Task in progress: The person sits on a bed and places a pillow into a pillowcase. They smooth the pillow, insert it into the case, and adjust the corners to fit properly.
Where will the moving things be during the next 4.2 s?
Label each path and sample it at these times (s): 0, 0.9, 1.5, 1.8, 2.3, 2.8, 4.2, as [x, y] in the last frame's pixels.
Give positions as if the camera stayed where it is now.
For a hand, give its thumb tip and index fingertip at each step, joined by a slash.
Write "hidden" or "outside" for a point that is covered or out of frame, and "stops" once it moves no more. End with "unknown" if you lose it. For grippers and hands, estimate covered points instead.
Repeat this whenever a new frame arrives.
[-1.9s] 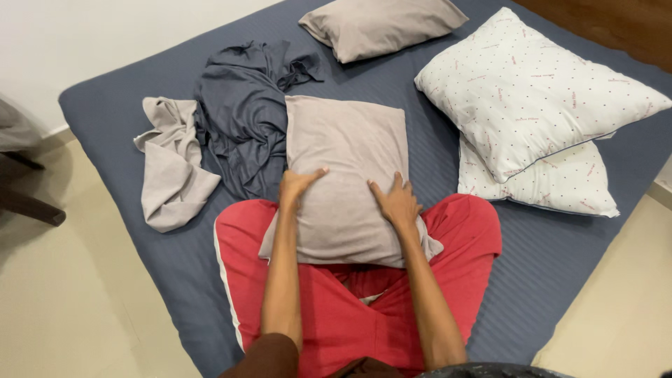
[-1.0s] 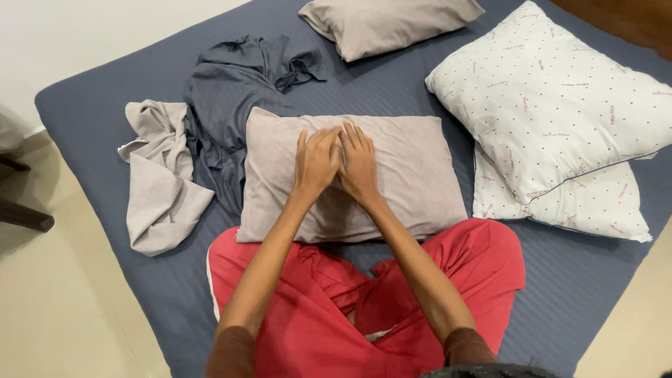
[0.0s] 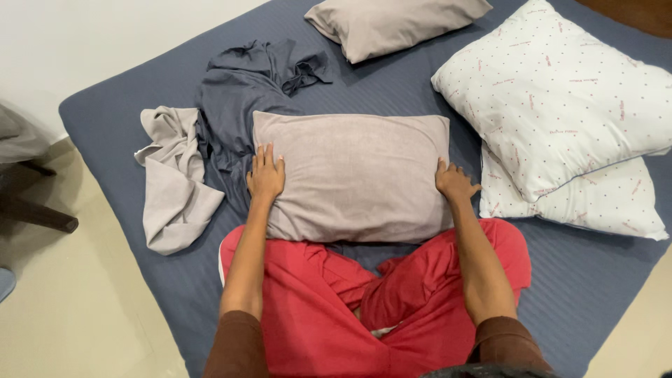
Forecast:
left hand: [282, 157]/[269, 142] [300, 183]/[279, 163] [309, 182]/[288, 167] [360, 176]/[345, 155] [360, 175]/[342, 155] [380, 189]/[358, 168] [323, 161]/[312, 141]
right hand: [440, 158]/[454, 160] [282, 157]/[280, 136] [309, 167]/[308, 145] [345, 156]/[347, 134] [338, 146]/[340, 129] [367, 158]/[372, 138] [342, 162]/[344, 140]

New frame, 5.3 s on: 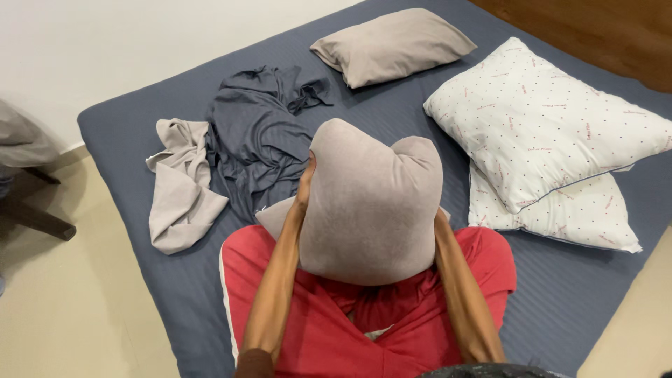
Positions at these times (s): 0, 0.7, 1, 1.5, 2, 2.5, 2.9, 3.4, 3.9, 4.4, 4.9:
pillow in beige-gray pillowcase: [370, 205] [358, 173] [353, 181] [353, 190] [357, 180] [349, 184] [355, 180] [362, 194] [364, 194] [359, 167] [349, 180]
left hand: [313, 147]/[335, 165] [249, 148]/[253, 163] [325, 154]/[322, 140] [300, 149]/[286, 139] [345, 183]/[329, 154] [302, 226]/[299, 187] [326, 156]/[321, 143] [295, 152]/[270, 153] [291, 161]/[286, 187] [232, 132]/[245, 139] [335, 154]/[332, 139]
right hand: [426, 147]/[402, 164] [447, 166]/[462, 176] [328, 165]/[327, 149] [404, 154]/[414, 145] [373, 186]/[383, 152] [400, 222]/[410, 176] [333, 164]/[336, 148] [400, 140]/[413, 137] [452, 154]/[444, 172] [476, 127]/[474, 153] [335, 153]/[335, 140]

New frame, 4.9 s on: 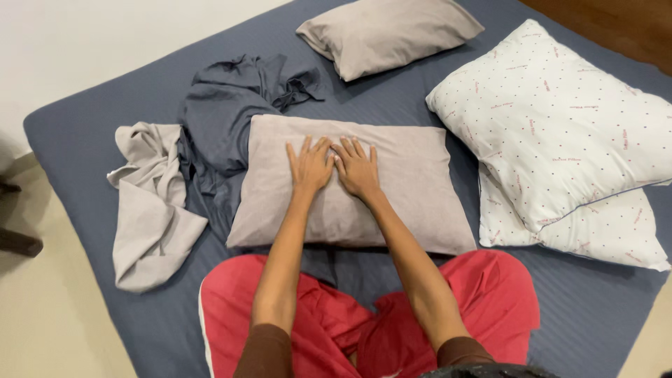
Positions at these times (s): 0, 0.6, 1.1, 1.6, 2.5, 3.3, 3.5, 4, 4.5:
pillow in beige-gray pillowcase: [350, 186] [351, 195] [348, 196] [355, 185] [354, 196] [370, 196] [362, 185] [359, 189] [356, 197]
left hand: [334, 159]/[329, 141] [280, 160]/[246, 169] [221, 183]/[205, 181] [302, 163]/[302, 148] [287, 163]/[255, 176] [209, 164]/[222, 167] [290, 177]/[294, 161] [331, 161]/[313, 140] [289, 165]/[263, 153]
right hand: [334, 158]/[333, 142] [419, 164]/[449, 174] [481, 146]/[457, 156] [379, 168]/[375, 164] [425, 163]/[447, 181] [507, 184]/[510, 186] [411, 174]/[411, 162] [358, 159]/[370, 140] [425, 162]/[451, 163]

